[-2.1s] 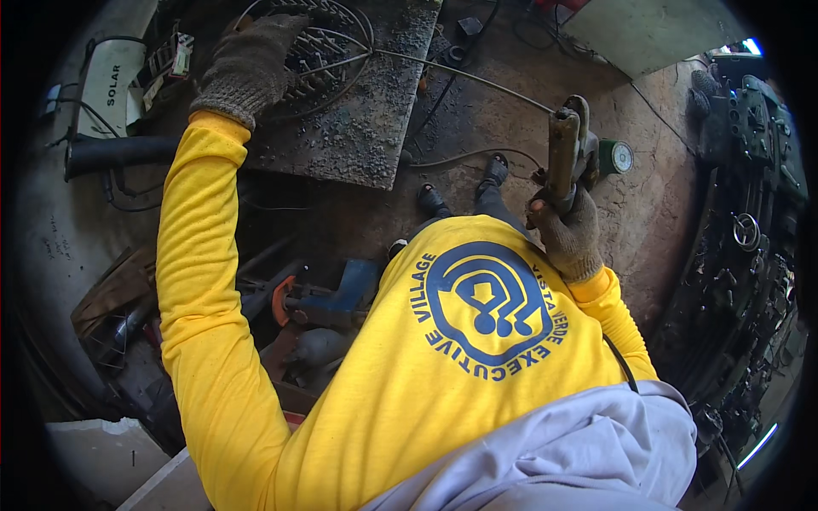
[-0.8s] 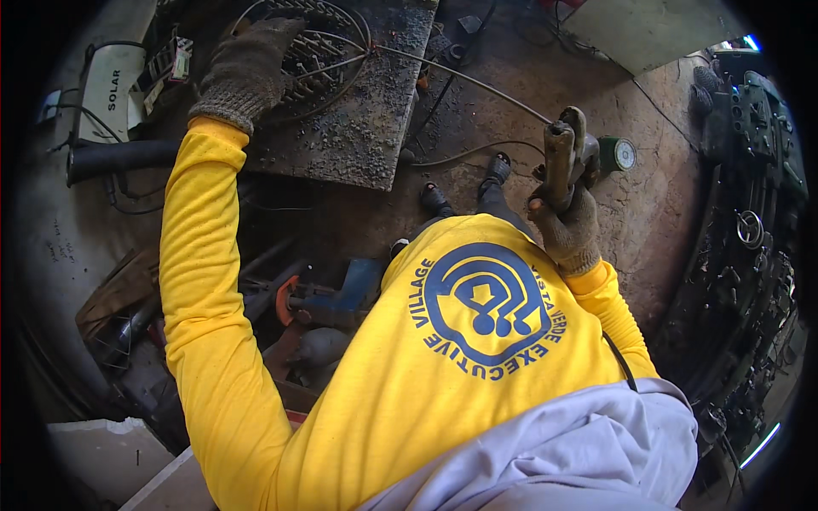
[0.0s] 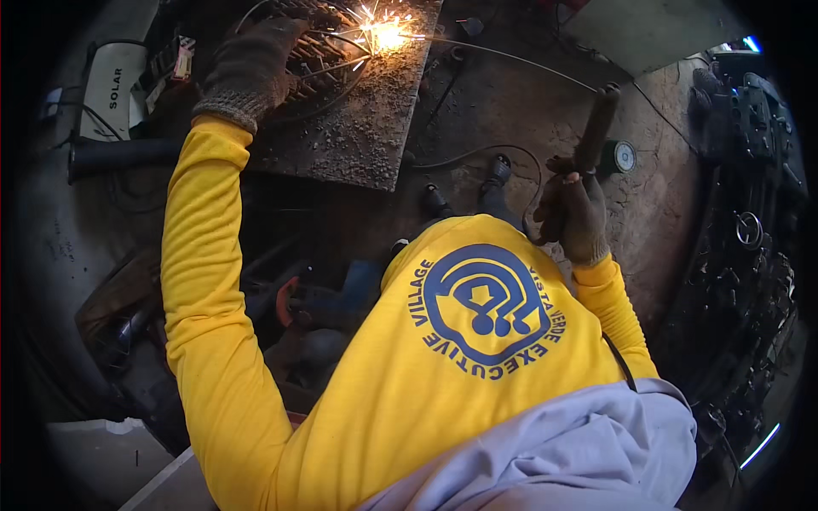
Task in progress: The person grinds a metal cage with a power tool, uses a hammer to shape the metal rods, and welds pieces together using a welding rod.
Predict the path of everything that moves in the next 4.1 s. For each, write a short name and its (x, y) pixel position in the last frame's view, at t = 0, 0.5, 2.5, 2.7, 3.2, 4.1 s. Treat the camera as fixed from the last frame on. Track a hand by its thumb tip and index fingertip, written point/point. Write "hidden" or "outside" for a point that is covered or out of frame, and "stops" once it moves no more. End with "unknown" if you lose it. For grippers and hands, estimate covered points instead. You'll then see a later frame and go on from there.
welding electrode holder with rod: (594, 134) (573, 154) (574, 145) (573, 144) (570, 142) (576, 145)
right hand: (565, 177)/(551, 163) (536, 197)/(541, 184) (539, 192)/(538, 184) (538, 191)/(538, 181) (537, 191)/(533, 174) (541, 191)/(537, 180)

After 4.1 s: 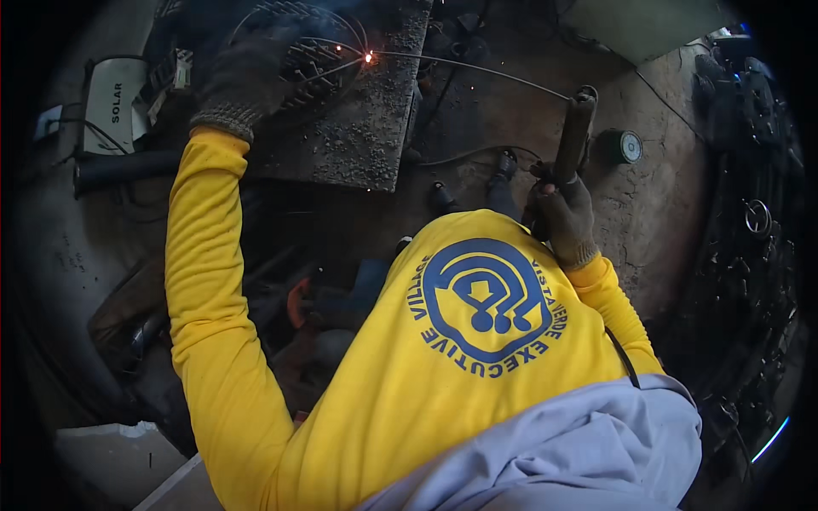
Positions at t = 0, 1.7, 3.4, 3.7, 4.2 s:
welding electrode holder with rod: (575, 138) (573, 135) (592, 138) (602, 139) (611, 144)
left hand: (281, 80)/(293, 27) (289, 72)/(293, 30) (302, 72)/(302, 22) (286, 79)/(304, 21) (285, 76)/(298, 26)
right hand: (542, 186)/(538, 175) (541, 179)/(533, 162) (554, 175)/(544, 161) (564, 177)/(553, 163) (576, 178)/(564, 169)

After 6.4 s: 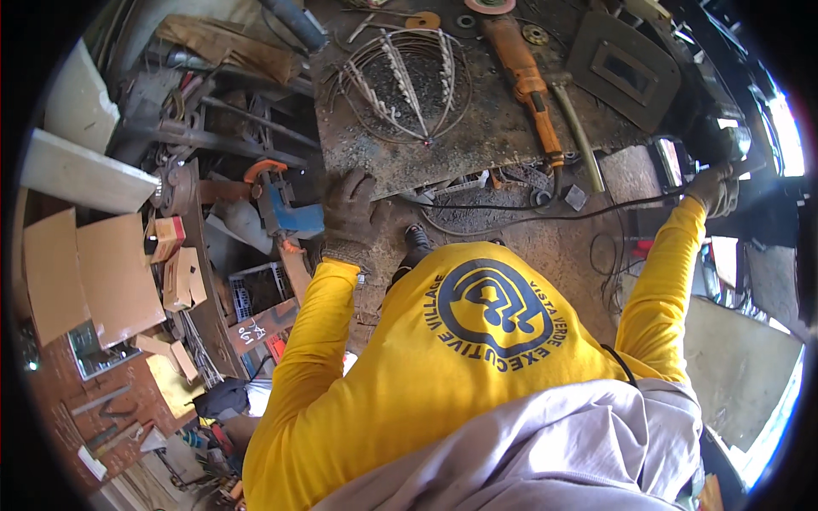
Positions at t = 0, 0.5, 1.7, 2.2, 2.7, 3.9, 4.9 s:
left hand: (384, 203)/(371, 182) (381, 205)/(373, 186) (338, 246)/(335, 246) (319, 81)/(320, 70) (349, 72)/(361, 61) (354, 157)/(353, 142) (342, 138)/(339, 144)
right hand: (728, 162)/(726, 171) (670, 146)/(688, 142) (439, 196)/(437, 176) (400, 230)/(407, 211) (407, 234)/(421, 217) (515, 107)/(540, 97) (518, 39)/(535, 47)

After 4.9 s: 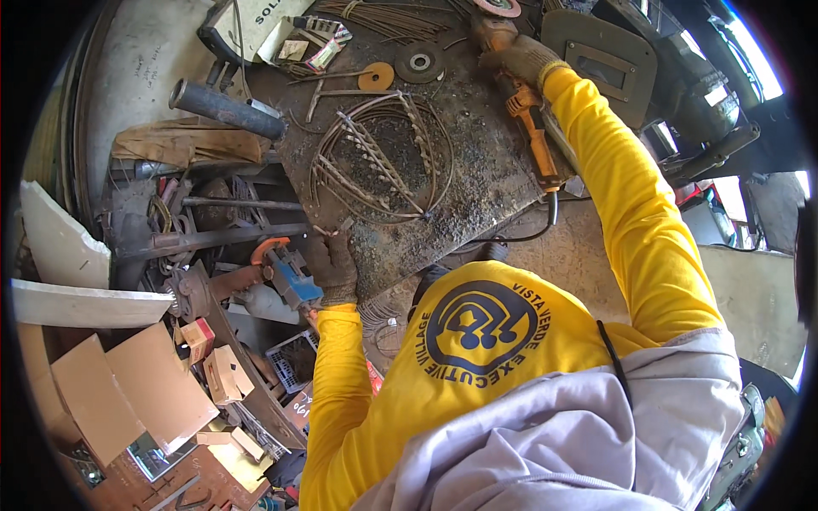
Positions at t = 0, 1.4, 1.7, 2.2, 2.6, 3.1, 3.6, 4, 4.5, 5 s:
small metal gauge with pin: (334, 229) (349, 227) (349, 225) (351, 226) (348, 224) (349, 222) (348, 220) (318, 168) (337, 113) (336, 123)
small white chalk piece: hidden hidden (452, 68) hidden hidden hidden (430, 69) (472, 195) (465, 190) (460, 184)
dark grey grinding disc: (419, 61) (405, 64) (390, 45) (374, 62) stops
left hand: (339, 231)/(337, 234) (348, 232)/(343, 231) (351, 231)/(342, 230) (352, 232)/(343, 228) (351, 230)/(343, 231) (350, 230)/(343, 229) (352, 228)/(345, 230) (316, 173)/(324, 171) (340, 113)/(340, 116) (342, 122)/(338, 127)
right hand: (481, 66)/(499, 66) (419, 61)/(396, 49) (422, 48)/(410, 45) (439, 63)/(431, 64) (445, 61)/(444, 61) (436, 67)/(437, 65) (432, 74)/(432, 65) (473, 200)/(466, 186) (467, 198)/(464, 183) (460, 189)/(456, 174)

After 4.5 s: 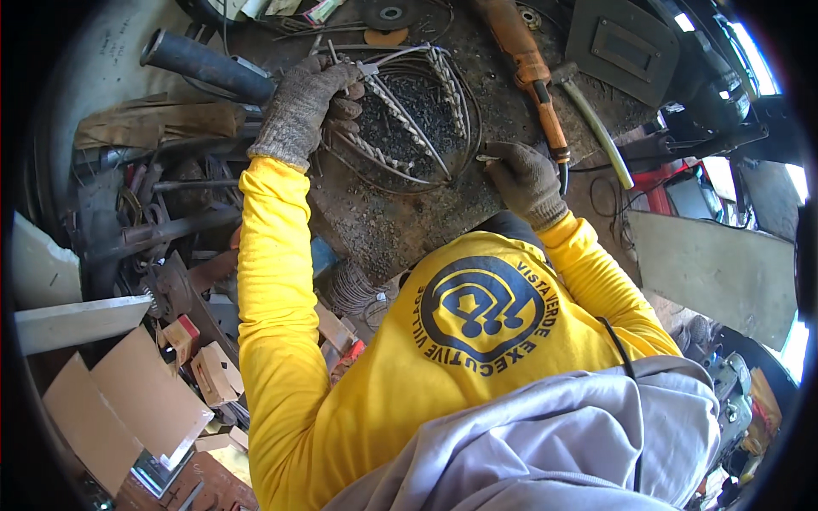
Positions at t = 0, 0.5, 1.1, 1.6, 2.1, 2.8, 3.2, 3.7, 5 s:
small metal gauge with pin: (350, 68) (347, 80) (347, 74) (353, 78) (351, 99) (352, 93) (340, 89) (339, 88) (347, 104)
small white chalk piece: (487, 158) (490, 152) hidden hidden (448, 64) (420, 93) (373, 92) hidden hidden
left hand: (355, 67)/(352, 72) (356, 78)/(348, 85) (359, 72)/(353, 80) (355, 76)/(350, 82) (350, 95)/(345, 99) (359, 92)/(351, 101) (359, 89)/(351, 100) (359, 89)/(351, 99) (366, 107)/(358, 114)
right hand: (493, 167)/(488, 151) (494, 158)/(489, 141) (389, 79)/(371, 71) (413, 54)/(398, 46) (466, 65)/(455, 51) (439, 91)/(431, 79) (398, 89)/(379, 78) (402, 80)/(380, 78) (414, 104)/(389, 98)

